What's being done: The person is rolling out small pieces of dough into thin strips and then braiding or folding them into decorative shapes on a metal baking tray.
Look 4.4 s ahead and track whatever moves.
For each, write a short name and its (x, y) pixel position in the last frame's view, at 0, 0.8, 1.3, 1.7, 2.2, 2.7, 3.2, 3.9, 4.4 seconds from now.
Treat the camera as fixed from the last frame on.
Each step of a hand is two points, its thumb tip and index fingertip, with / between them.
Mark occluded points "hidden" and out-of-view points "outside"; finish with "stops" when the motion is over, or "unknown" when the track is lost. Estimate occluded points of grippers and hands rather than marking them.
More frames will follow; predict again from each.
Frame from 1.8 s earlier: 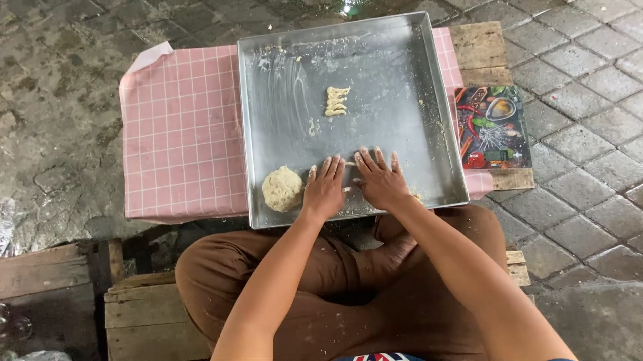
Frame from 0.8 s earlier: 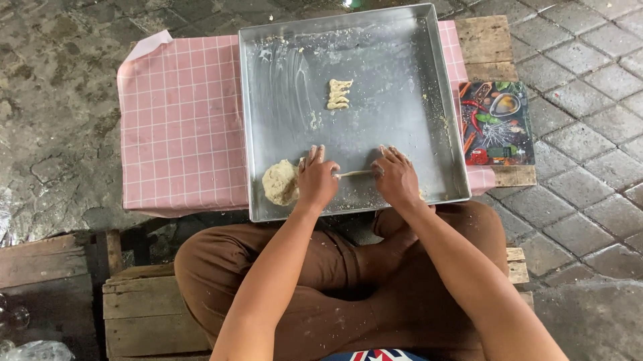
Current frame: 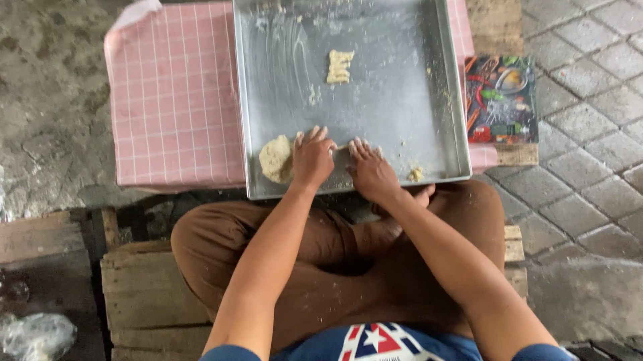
thin dough strip: (342, 147) (340, 150) (350, 163) (348, 144) (348, 149) (348, 142) (350, 144) (340, 159) (341, 147)
left hand: (330, 151)/(335, 149) (354, 166)/(353, 140) (353, 170)/(349, 142) (343, 166)/(340, 140) (346, 163)/(343, 135) (345, 166)/(337, 140) (345, 168)/(337, 144) (336, 170)/(335, 142) (336, 170)/(331, 143)
right hand: (346, 168)/(351, 146) (353, 178)/(349, 148) (354, 171)/(350, 147) (359, 166)/(356, 138) (357, 163)/(352, 135) (354, 163)/(357, 136) (358, 165)/(363, 139) (342, 163)/(343, 139) (346, 167)/(349, 143)

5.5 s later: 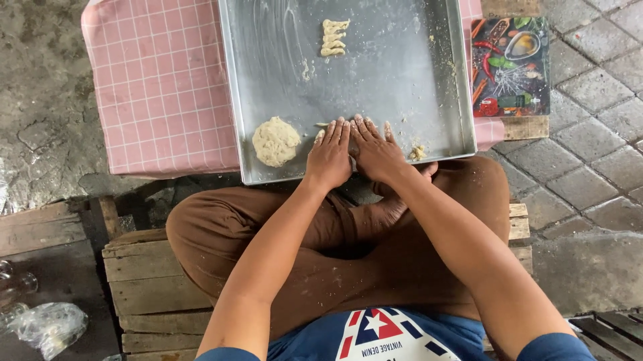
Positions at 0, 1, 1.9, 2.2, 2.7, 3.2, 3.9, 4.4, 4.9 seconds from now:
thin dough strip: (348, 123) (353, 128) (340, 146) (338, 128) (349, 133) (347, 127) (347, 129) (347, 139) (351, 136)
left hand: (345, 157)/(346, 125) (348, 150)/(342, 124) (334, 155)/(331, 126) (334, 150)/(327, 125) (338, 150)/(344, 121) (336, 132)/(336, 126) (326, 138)/(330, 131) (339, 135)/(350, 122) (348, 144)/(347, 116)
right hand: (353, 152)/(354, 128) (355, 148)/(364, 121) (343, 148)/(343, 125) (340, 148)/(345, 125) (345, 148)/(350, 128) (358, 133)/(358, 128) (363, 132)/(360, 126) (347, 145)/(347, 121) (360, 150)/(354, 121)

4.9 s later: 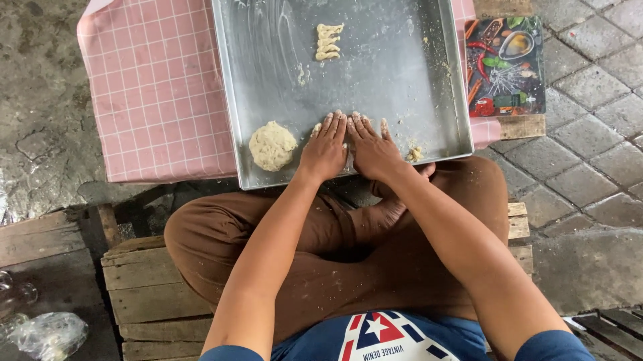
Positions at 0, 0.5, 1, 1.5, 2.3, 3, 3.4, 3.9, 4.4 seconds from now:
thin dough strip: (348, 139) (346, 126) (348, 132) (339, 133) (330, 130) (354, 127) (350, 127) (352, 128) (353, 134)
left hand: (345, 148)/(343, 119) (344, 152)/(338, 126) (345, 162)/(339, 135) (313, 137)/(319, 122) (299, 142)/(299, 141) (324, 138)/(325, 138) (332, 138)/(327, 136) (347, 147)/(348, 148) (342, 158)/(353, 155)
right hand: (357, 153)/(351, 124) (354, 153)/(355, 124) (356, 159)/(358, 133) (364, 139)/(362, 132) (357, 132)/(355, 132) (383, 134)/(380, 129) (373, 147)/(369, 139) (363, 145)/(359, 142) (355, 144)/(355, 141)

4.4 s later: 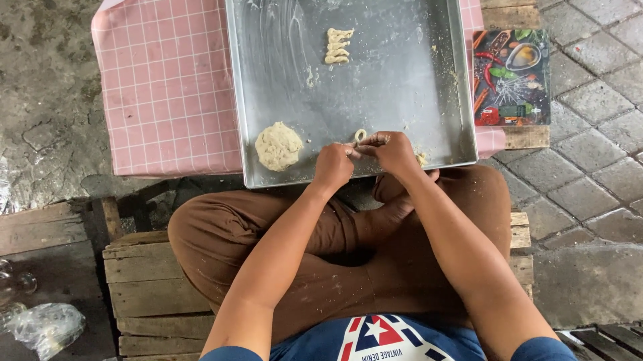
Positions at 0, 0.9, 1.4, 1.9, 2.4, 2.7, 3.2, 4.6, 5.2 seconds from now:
left hand: (347, 160)/(358, 158) (360, 149)/(361, 139) (354, 134)/(362, 140) (369, 155)/(366, 141) (365, 157)/(356, 149) (357, 147)/(352, 137) (360, 151)/(356, 144) (353, 144)/(352, 138) (344, 128)/(362, 144)
right hand: (361, 148)/(361, 144) (370, 150)/(372, 142) (377, 139)/(377, 137) (375, 141)/(374, 138) (373, 141)/(375, 142) (375, 138)/(376, 140) (374, 139)/(374, 134) (375, 146)/(375, 144) (370, 147)/(369, 142)

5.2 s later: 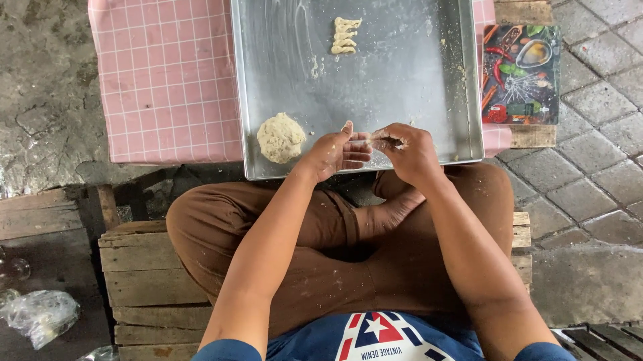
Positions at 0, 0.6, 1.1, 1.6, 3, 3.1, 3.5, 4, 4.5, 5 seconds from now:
thin dough strip: (368, 138) (371, 139) (359, 145) (354, 95) (345, 54) stops
large dough lump: (281, 137) (281, 137) (281, 137) (281, 137) (281, 137) (281, 137) (281, 137) (294, 134) (283, 125) (288, 116)
left hand: (350, 121)/(367, 138) (364, 142)/(364, 135) (351, 149)/(357, 137) (338, 100)/(348, 90) (326, 61)/(330, 45) (326, 59)/(328, 45) (308, 108)/(301, 91) (298, 157)/(294, 118) (291, 125)/(279, 111) (294, 107)/(288, 92)
right hand: (376, 142)/(376, 136) (383, 135)/(382, 132) (382, 142)/(380, 137) (371, 99)/(370, 96) (371, 61)/(369, 43) (371, 61)/(373, 47) (373, 132)/(374, 114) (368, 172)/(369, 159) (369, 169)/(368, 169) (351, 177)/(352, 139)

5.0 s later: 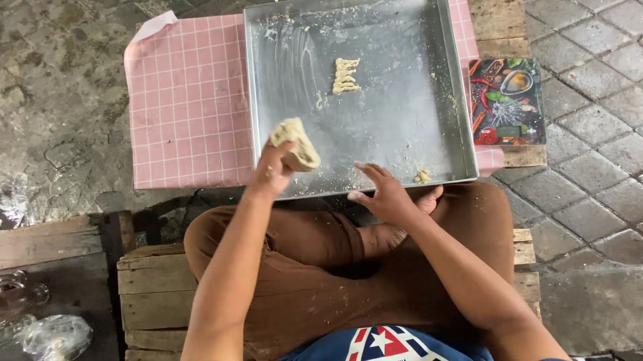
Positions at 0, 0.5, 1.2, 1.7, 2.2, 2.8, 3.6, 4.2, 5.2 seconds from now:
large dough lump: (295, 143) (362, 170) (359, 177) (339, 162) (340, 167) (307, 153) (287, 162) stops
small dough piece: hidden hidden hidden hidden hidden (376, 189) (388, 172) (391, 167) (364, 179)
left hand: (300, 136)/(295, 123) (364, 173)/(361, 149) (375, 193)/(361, 159) (340, 166)/(331, 148) (343, 170)/(334, 151) (306, 151)/(292, 137) (286, 172)/(281, 152) (279, 140)/(266, 128) (355, 182)/(364, 174)
right hand: (354, 198)/(354, 163) (356, 189)/(356, 171) (372, 199)/(379, 162) (367, 180)/(373, 153) (372, 177)/(376, 169) (376, 190)/(375, 184) (388, 167)/(393, 157) (400, 153)/(388, 162) (377, 173)/(366, 164)

